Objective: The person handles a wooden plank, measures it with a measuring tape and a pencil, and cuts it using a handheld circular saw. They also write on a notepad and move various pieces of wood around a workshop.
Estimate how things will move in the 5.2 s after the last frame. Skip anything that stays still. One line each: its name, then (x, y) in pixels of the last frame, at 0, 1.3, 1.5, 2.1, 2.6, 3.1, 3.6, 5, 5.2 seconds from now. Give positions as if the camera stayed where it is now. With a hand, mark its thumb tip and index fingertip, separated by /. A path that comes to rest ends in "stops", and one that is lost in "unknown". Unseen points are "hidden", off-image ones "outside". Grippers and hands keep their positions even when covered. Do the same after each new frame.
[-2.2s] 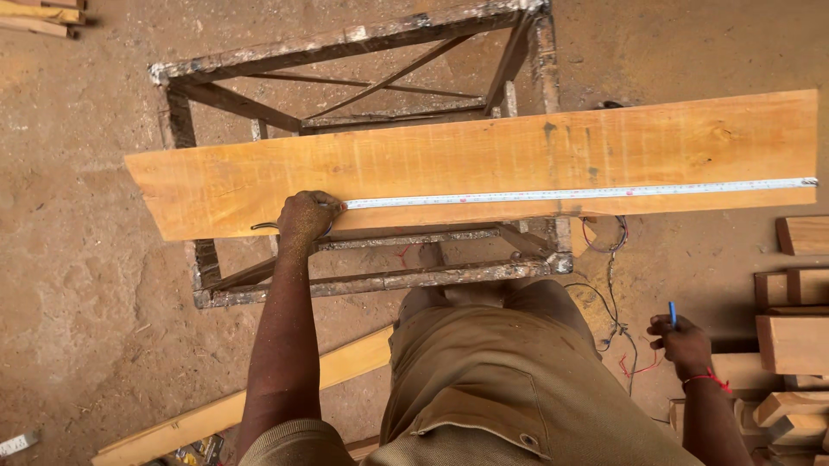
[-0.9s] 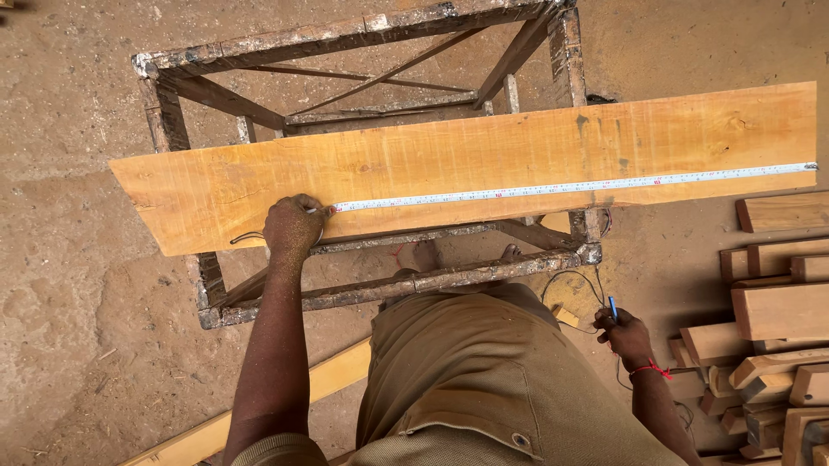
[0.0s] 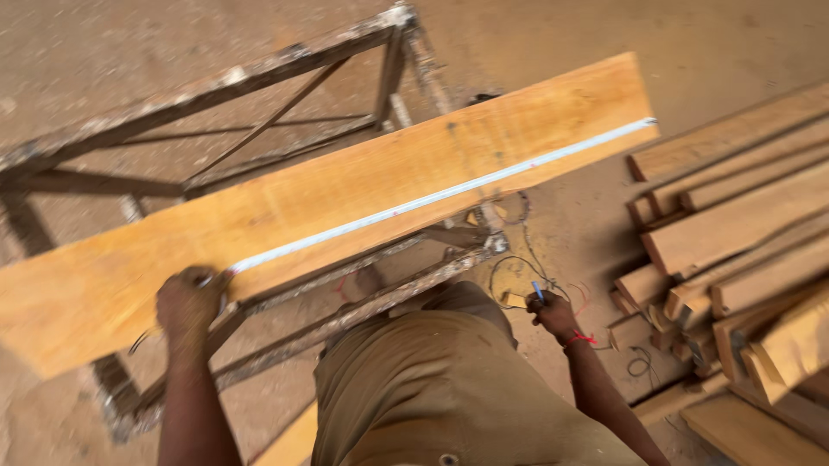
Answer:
long wide yellow plank: (343, 214) (343, 214) (343, 214) (343, 214) (351, 197) (387, 194) (391, 235) (369, 214) (345, 214)
blue and white tape measure: (210, 282) (464, 268) (465, 289) (435, 287) (383, 302) (368, 304) (329, 318) (321, 304) (304, 309)
blue pencil: (538, 293) (614, 250) (621, 246) (693, 149) (590, 48) (506, 85) (582, 158) hidden (650, 139)
left hand: (236, 268)/(219, 273) (481, 247)/(475, 250) (480, 265)/(473, 269) (445, 255)/(442, 266) (385, 269)/(389, 281) (353, 267)/(354, 262) (281, 283)/(295, 284) (302, 279)/(303, 274) (283, 277)/(286, 276)
right hand: (529, 300)/(529, 301) (607, 259)/(605, 264) (614, 255)/(611, 259) (675, 155)/(668, 155) (587, 73)/(590, 53) (530, 117)/(511, 91) (582, 149)/(588, 132) unknown

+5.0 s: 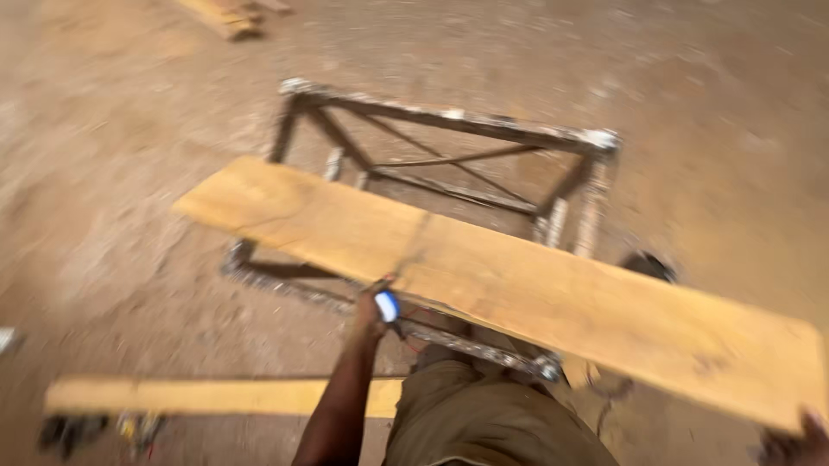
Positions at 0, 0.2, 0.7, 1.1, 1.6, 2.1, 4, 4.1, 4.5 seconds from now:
long wide yellow plank: (473, 274) (458, 257) (483, 260) stops
blue and white tape measure: (386, 306) (373, 299) (435, 335) (579, 432) (500, 345) (480, 319) (462, 370) (470, 377) outside
blue pencil: hidden (818, 427) (781, 432) (639, 410) outside (828, 438) hidden hidden (483, 438)
left hand: (389, 277)/(393, 276) (379, 266)/(382, 267) (458, 325)/(464, 302) (605, 447)/(649, 378) (518, 336)/(516, 331) (504, 312)/(498, 306) (476, 367)/(470, 358) (483, 374)/(479, 366) outside

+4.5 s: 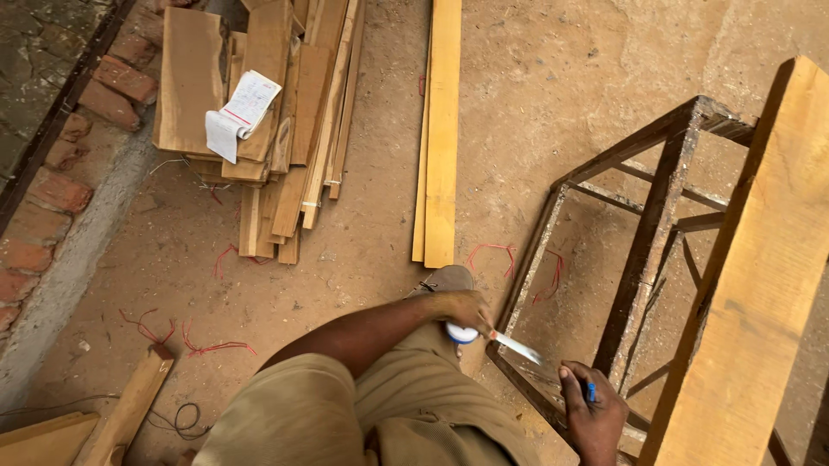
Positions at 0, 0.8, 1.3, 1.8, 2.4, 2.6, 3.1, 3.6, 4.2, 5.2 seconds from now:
blue and white tape measure: (461, 331) (372, 204) (359, 182) (372, 185) (377, 202) (374, 198) (370, 189) (352, 137) (278, 87) (273, 112)
blue pencil: (592, 391) (384, 203) (370, 177) (383, 181) (387, 197) (385, 194) (379, 185) (364, 133) (288, 81) (308, 44)
left hand: (495, 341)/(487, 337) (231, 141)/(236, 157) (193, 130)/(208, 142) (278, 123)/(269, 107) (284, 105)/(283, 93) (290, 115)/(290, 108) (270, 126)/(269, 115) (263, 125)/(264, 113) (266, 113)/(271, 125) (280, 113)/(267, 114)
right hand: (568, 374)/(567, 370) (358, 207)/(369, 204) (347, 184)/(359, 183) (358, 190)/(372, 187) (364, 205)/(378, 204) (361, 202)/(377, 201) (358, 193)/(371, 190) (344, 136)/(352, 138) (277, 88)/(285, 80) (303, 59)/(302, 58)

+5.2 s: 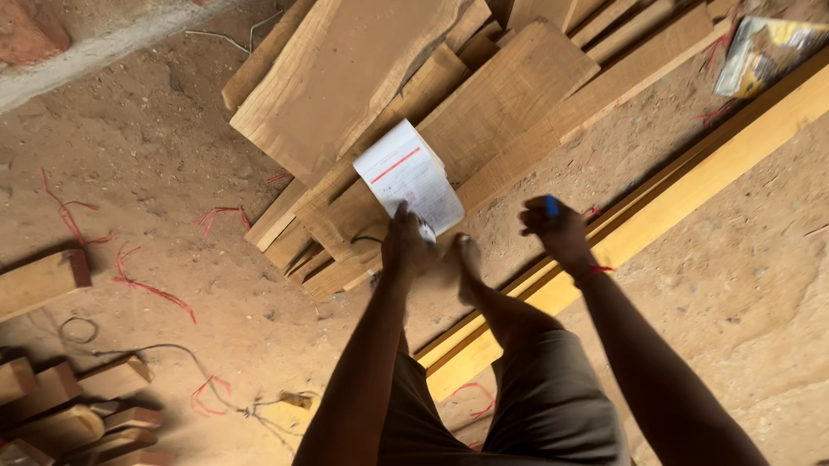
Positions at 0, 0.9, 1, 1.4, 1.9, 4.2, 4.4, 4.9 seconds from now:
blue and white tape measure: (425, 232) (440, 239) (438, 238) (432, 238) (436, 239) hidden hidden (381, 208)
blue pencil: (552, 206) (612, 40) (622, 14) outside (496, 88) (471, 61) (490, 46) outside
white notepad with red stripe: (409, 179) (415, 174) (414, 175) (411, 182) (406, 188) hidden (398, 185) (391, 182)
short dark-grained wooden board: (551, 10) outside outside outside (509, 122) (491, 96) (487, 124) (511, 77)
left hand: (432, 248)/(414, 222) (450, 243)/(425, 214) (448, 247)/(419, 213) (443, 245)/(418, 222) (445, 245)/(430, 237) (457, 57)/(439, 52) (387, 184)/(373, 180) (393, 198)/(375, 204)

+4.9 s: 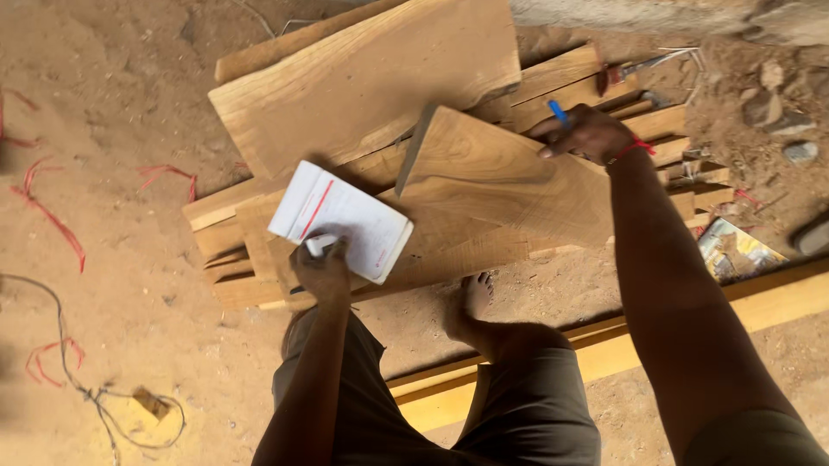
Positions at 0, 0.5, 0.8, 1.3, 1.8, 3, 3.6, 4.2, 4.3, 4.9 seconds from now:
blue and white tape measure: (320, 245) (332, 248) (322, 266) (476, 312) (712, 381) hidden (320, 438) outside outside (181, 438)
blue pencil: (558, 113) (499, 132) (485, 161) outside outside outside outside outside outside outside
short dark-grained wooden board: (505, 175) (502, 186) (474, 192) (497, 159) stops
left hand: (336, 240)/(315, 237) (355, 252)/(336, 246) (357, 260)/(327, 243) (592, 297)/(579, 248) (737, 422)/(716, 372) (322, 444)/(325, 367) outside/(328, 417) outside/(186, 448) outside/(172, 439) outside/(182, 419)
right hand: (536, 160)/(527, 142) (500, 157)/(503, 142) (480, 180)/(489, 151) outside outside outside outside outside outside outside

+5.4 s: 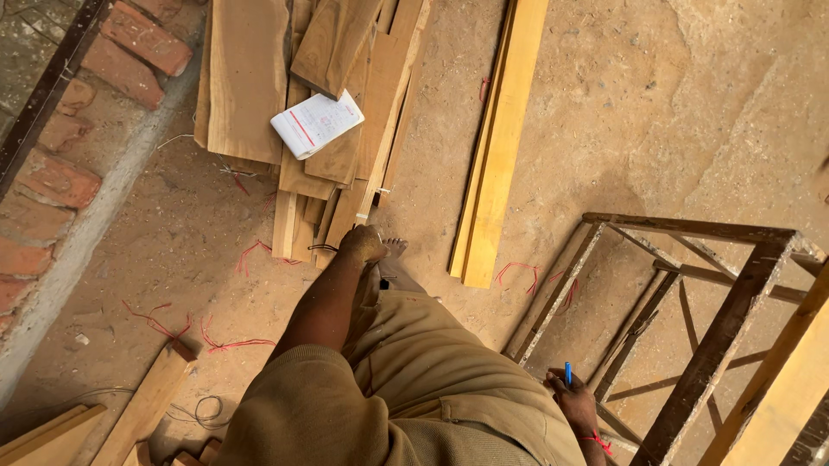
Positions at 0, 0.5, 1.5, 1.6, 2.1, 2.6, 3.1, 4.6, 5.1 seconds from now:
blue and white tape measure: (374, 239) (386, 236) (392, 245) (392, 247) (421, 237) (474, 275) (487, 311) (727, 463) (739, 454)
blue pencil: (567, 374) (552, 377) (539, 378) (536, 381) (516, 401) (511, 454) outside outside outside
left hand: (395, 247)/(375, 235) (401, 248)/(382, 238) (412, 236)/(385, 243) (417, 237)/(388, 246) (420, 251)/(438, 238) (495, 287)/(482, 272) (497, 322)/(483, 305) outside/(721, 465) outside/(735, 462)
right hand: (547, 369)/(548, 368) (534, 374)/(534, 372) (522, 378)/(524, 376) (519, 379)/(522, 377) (506, 396)/(503, 398) (506, 438)/(496, 439) outside outside outside

